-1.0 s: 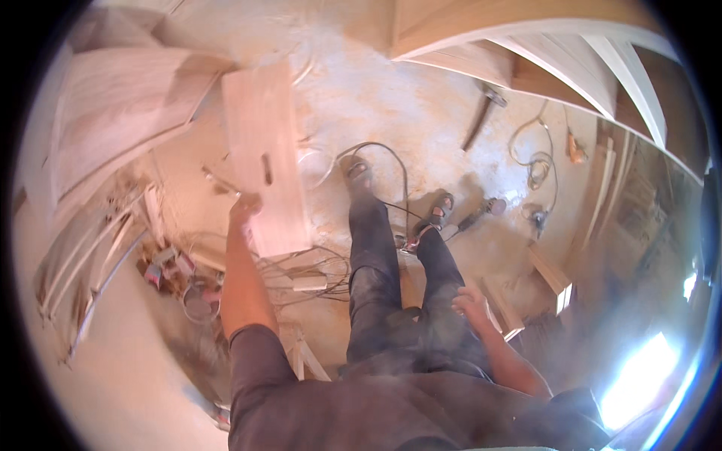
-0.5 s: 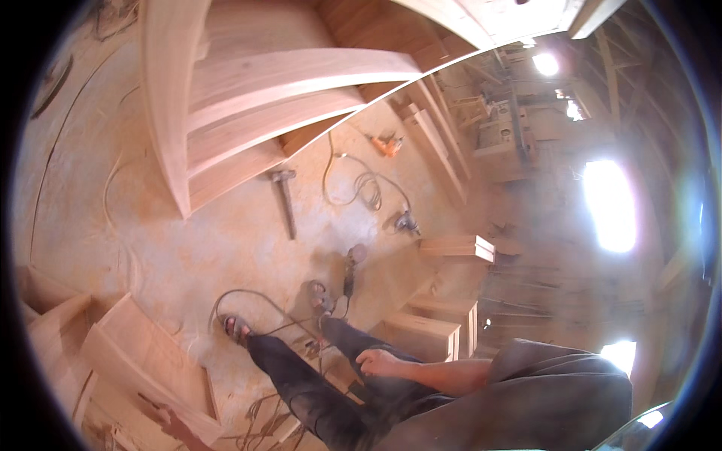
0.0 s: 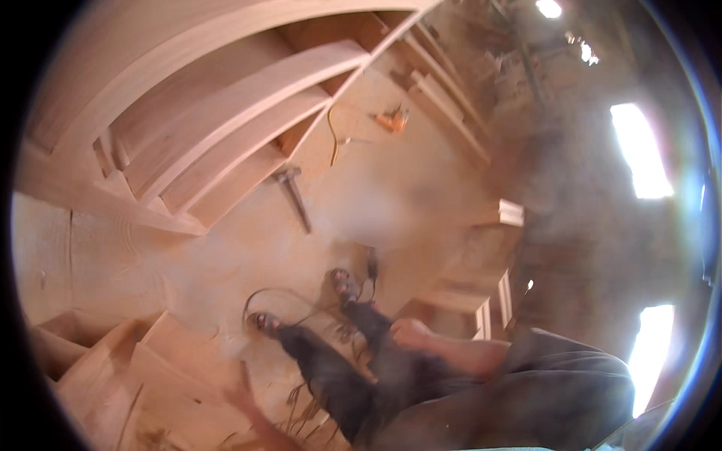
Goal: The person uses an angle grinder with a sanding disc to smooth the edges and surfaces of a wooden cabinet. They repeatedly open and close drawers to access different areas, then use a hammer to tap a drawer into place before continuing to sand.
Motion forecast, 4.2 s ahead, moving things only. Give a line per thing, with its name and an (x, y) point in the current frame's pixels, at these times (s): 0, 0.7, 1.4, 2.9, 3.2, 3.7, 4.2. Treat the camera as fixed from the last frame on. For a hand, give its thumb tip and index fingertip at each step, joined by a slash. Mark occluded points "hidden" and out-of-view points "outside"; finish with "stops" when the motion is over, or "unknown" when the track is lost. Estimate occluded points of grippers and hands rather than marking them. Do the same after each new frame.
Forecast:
left hand: (235, 378)/(221, 378) (333, 408)/(318, 409) (342, 361)/(327, 354) unknown
right hand: (395, 337)/(391, 334) (415, 339)/(410, 335) (369, 431)/(363, 429) (620, 446)/(633, 428) unknown

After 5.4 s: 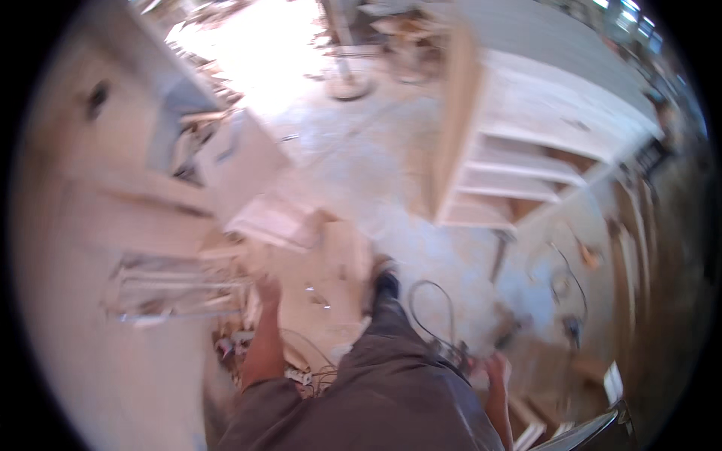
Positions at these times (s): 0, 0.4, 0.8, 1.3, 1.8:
metal try square: (231, 147) (231, 147) (276, 127) (303, 153) (539, 213)
left hand: (270, 277)/(268, 276) (294, 179)/(277, 170) (277, 165)/(269, 161) (297, 206)/(286, 200) (495, 287)/(489, 262)
right hand: (482, 351)/(485, 346) (507, 324)/(508, 326) (502, 311)/(503, 317) (468, 276)/(470, 273) (486, 273)/(485, 270)

